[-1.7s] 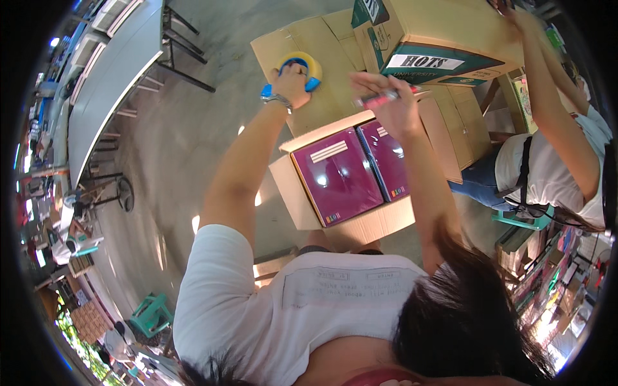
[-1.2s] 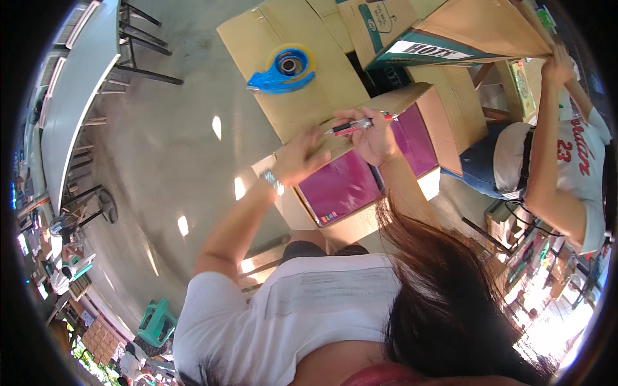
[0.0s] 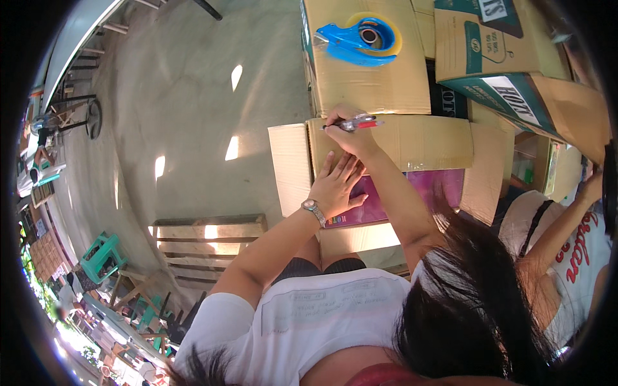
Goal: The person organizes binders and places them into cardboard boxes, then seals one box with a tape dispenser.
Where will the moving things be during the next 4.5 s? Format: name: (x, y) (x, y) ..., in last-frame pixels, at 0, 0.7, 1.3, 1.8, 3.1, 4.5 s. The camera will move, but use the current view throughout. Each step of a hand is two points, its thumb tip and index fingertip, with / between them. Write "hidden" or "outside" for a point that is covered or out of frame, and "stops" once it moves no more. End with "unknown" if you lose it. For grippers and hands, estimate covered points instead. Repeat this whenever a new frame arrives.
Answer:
red and black pens: (354, 124) (349, 128) (352, 128) (352, 129) (369, 87) (381, 95)
right hand: (327, 125)/(329, 121) (331, 128)/(331, 124) (332, 127)/(335, 125) (332, 129)/(335, 127) (388, 95)/(390, 84) (386, 40)/(371, 28)

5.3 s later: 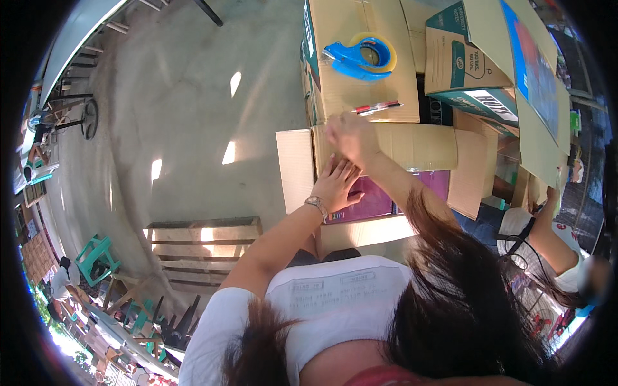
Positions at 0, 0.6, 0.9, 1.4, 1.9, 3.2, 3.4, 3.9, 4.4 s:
small blue and white stamp: (375, 72) (379, 86) (385, 86) stops
cardboard box of purple notebooks: (386, 178) (384, 179) (397, 178) (374, 171) (368, 177) (368, 192) (373, 201) (365, 194) (369, 190)
left hand: (362, 199)/(360, 169) (354, 187)/(357, 165) (335, 142)/(335, 130) (268, 160)/(258, 160) (282, 193)/(278, 185) (275, 226)/(281, 215) (361, 218)/(338, 204) (367, 206)/(345, 193) (381, 209)/(376, 186)
right hand: (336, 127)/(340, 124) (380, 78)/(388, 74) (408, 94)/(428, 81) (432, 176)/(427, 176) (432, 172)/(439, 182) (394, 180)/(396, 168) (363, 149)/(366, 132) (358, 152)/(375, 137) (434, 166)/(434, 157)

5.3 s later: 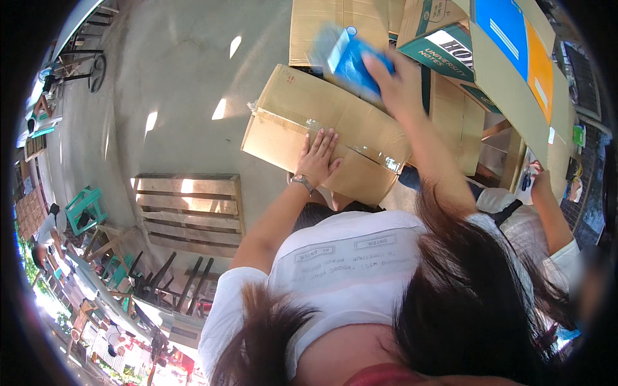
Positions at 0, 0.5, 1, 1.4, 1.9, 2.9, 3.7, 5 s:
blue tape dispenser: (357, 64) (363, 162) (365, 159) (386, 88) (363, 146) (269, 110) (299, 127) (401, 185)
left hand: (340, 160)/(336, 134) (218, 76)/(214, 76) (328, 166)/(322, 129) (341, 178)/(335, 142) (340, 169)/(335, 139) (241, 91)/(244, 91) (342, 179)/(335, 154) unknown
right hand: (360, 62)/(367, 61) (371, 164)/(377, 162) (370, 158)/(377, 158) (407, 82)/(397, 91) (374, 140)/(375, 147) (277, 115)/(277, 102) (287, 123)/(290, 116) (403, 200)/(399, 172)

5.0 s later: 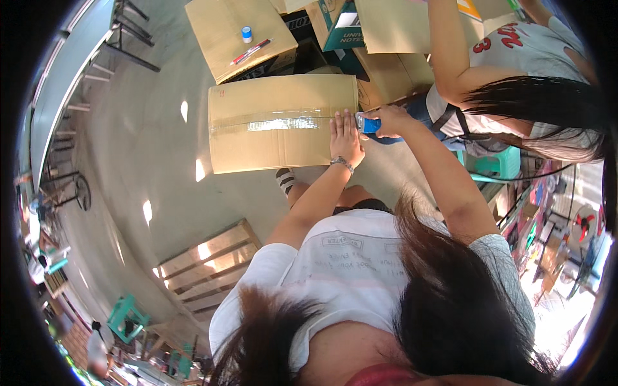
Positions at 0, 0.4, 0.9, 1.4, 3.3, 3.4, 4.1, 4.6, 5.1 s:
blue tape dispenser: (369, 124) (371, 161) (379, 160) (283, 143) (220, 25) (210, 35) stops
cardboard box of purple notebooks: hidden (278, 137) (277, 139) (275, 133) (279, 128) (271, 132) (295, 167) (297, 171) (280, 213)
right hand: (382, 139)/(362, 117) (377, 181)/(364, 155) (375, 167)/(380, 144) (301, 166)/(280, 139) (238, 30)/(221, 30) (254, 43)/(243, 37) (335, 114)/(333, 118) (330, 112)/(329, 116) (257, 173)/(262, 173)

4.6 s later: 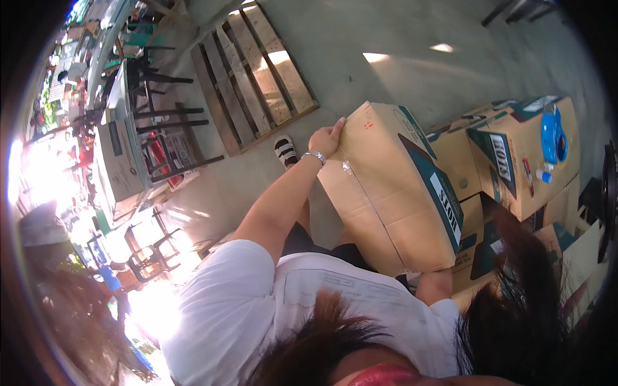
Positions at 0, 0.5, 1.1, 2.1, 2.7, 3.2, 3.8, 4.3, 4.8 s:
cardboard box of purple notebooks: (388, 191) (336, 167) (218, 142) (222, 133) stops
left hand: (343, 118)/(339, 131) (275, 134)/(284, 153) (187, 159)/(202, 169) (200, 156)/(201, 168) (197, 152)/(200, 161) (198, 160)/(205, 169) (206, 163)/(212, 172) (225, 209)/(230, 211) (201, 182)/(207, 188)
right hand: (441, 224)/(435, 221) (389, 143)/(385, 146) (247, 90)/(251, 97) (225, 88)/(230, 86) (233, 94)/(237, 94) (264, 123)/(261, 132) (264, 120)/(274, 128) (333, 146)/(342, 143) (315, 148)/(325, 152)

